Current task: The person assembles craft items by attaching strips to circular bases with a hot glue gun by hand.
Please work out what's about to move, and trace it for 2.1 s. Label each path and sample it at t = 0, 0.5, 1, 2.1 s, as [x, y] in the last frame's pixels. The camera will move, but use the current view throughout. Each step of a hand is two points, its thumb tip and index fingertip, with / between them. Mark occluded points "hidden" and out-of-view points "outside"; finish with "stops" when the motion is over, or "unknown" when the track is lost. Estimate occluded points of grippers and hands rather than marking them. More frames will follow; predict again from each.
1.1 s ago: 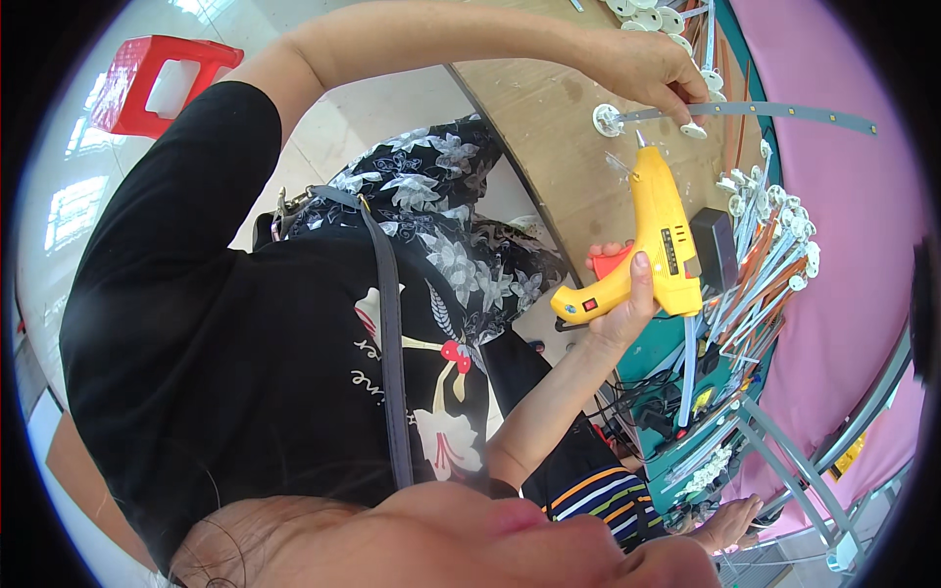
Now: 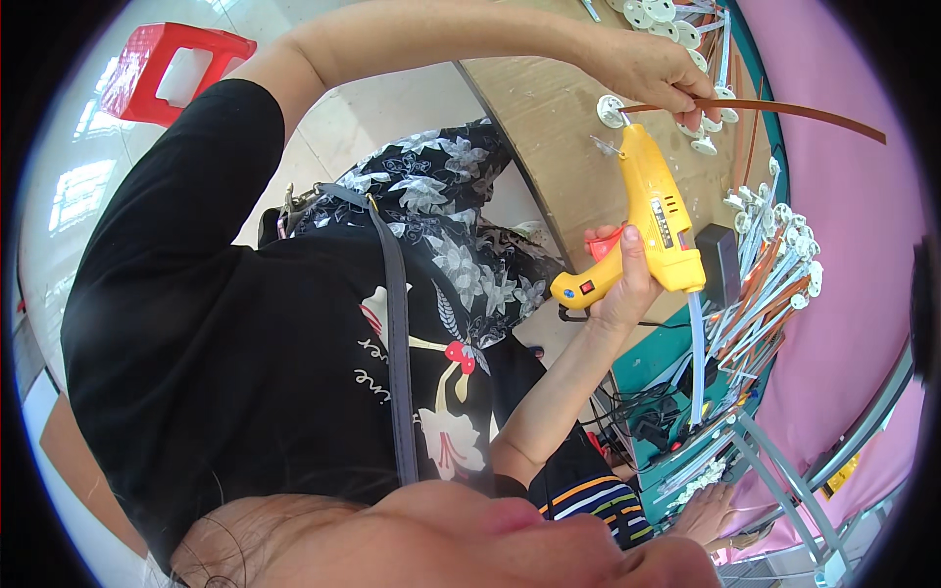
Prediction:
right hand: [631, 225]/[638, 218] [636, 223]/[647, 213] [763, 221]/[760, 224] [661, 274]/[653, 263]

